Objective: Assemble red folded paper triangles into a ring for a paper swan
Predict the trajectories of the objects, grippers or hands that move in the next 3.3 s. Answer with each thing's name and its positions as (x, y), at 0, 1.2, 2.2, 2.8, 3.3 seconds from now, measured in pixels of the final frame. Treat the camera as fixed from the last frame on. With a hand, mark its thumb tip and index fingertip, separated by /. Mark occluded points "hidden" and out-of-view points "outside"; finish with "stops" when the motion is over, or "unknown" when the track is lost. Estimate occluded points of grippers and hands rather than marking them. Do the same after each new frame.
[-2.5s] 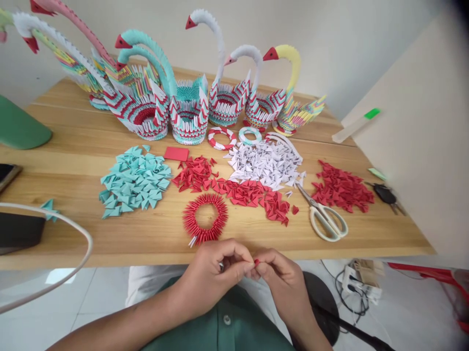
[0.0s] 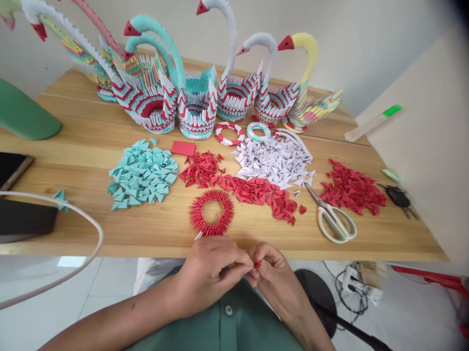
small red folded paper triangle: (256, 265) (250, 263) (239, 234) (233, 228) (233, 228)
left hand: (250, 261)/(251, 274) (242, 257)/(241, 268) (218, 223)/(219, 226) (223, 211)/(225, 217) (228, 213)/(225, 223)
right hand: (260, 262)/(258, 267) (256, 263)/(252, 271) (247, 236)/(245, 241) (242, 229)/(239, 232) (243, 228)/(239, 232)

